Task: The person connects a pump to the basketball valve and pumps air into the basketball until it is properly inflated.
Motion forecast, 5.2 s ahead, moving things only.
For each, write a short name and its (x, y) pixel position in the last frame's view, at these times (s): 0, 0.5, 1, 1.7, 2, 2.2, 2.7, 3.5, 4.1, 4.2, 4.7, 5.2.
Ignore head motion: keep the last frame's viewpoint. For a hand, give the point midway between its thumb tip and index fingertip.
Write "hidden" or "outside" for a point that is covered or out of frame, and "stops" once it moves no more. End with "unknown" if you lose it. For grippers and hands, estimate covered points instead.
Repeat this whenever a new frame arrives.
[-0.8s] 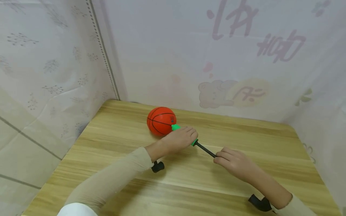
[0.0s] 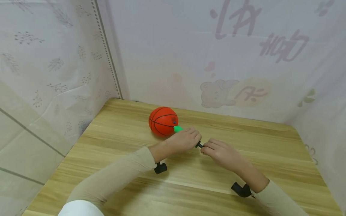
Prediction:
small orange basketball: (163, 121) (163, 121) (163, 121) (163, 121) (165, 124) (170, 124) (169, 125) (170, 126) stops
green and black hand pump: (191, 139) (191, 139) (193, 139) (195, 139) (200, 139) (200, 138) (199, 137) (200, 136) (200, 135) (201, 135) (202, 138) (204, 138)
left hand: (191, 140) (186, 138) (189, 137) (194, 141) (187, 132) (178, 131) (173, 129) (174, 129) stops
right hand: (198, 153) (208, 160) (215, 163) (204, 150) (211, 149) (212, 148) (208, 148) (183, 131) (180, 134) (181, 135) (183, 137) (184, 139)

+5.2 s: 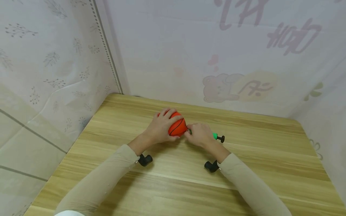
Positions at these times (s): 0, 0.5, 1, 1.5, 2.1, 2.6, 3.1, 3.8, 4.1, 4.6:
green and black hand pump: (207, 134) (207, 134) (209, 134) (210, 134) (211, 136) (211, 134) (212, 136) (213, 135) (213, 137) hidden
right hand: (186, 134) (187, 134) (189, 135) (190, 135) (190, 136) (191, 135) (191, 136) stops

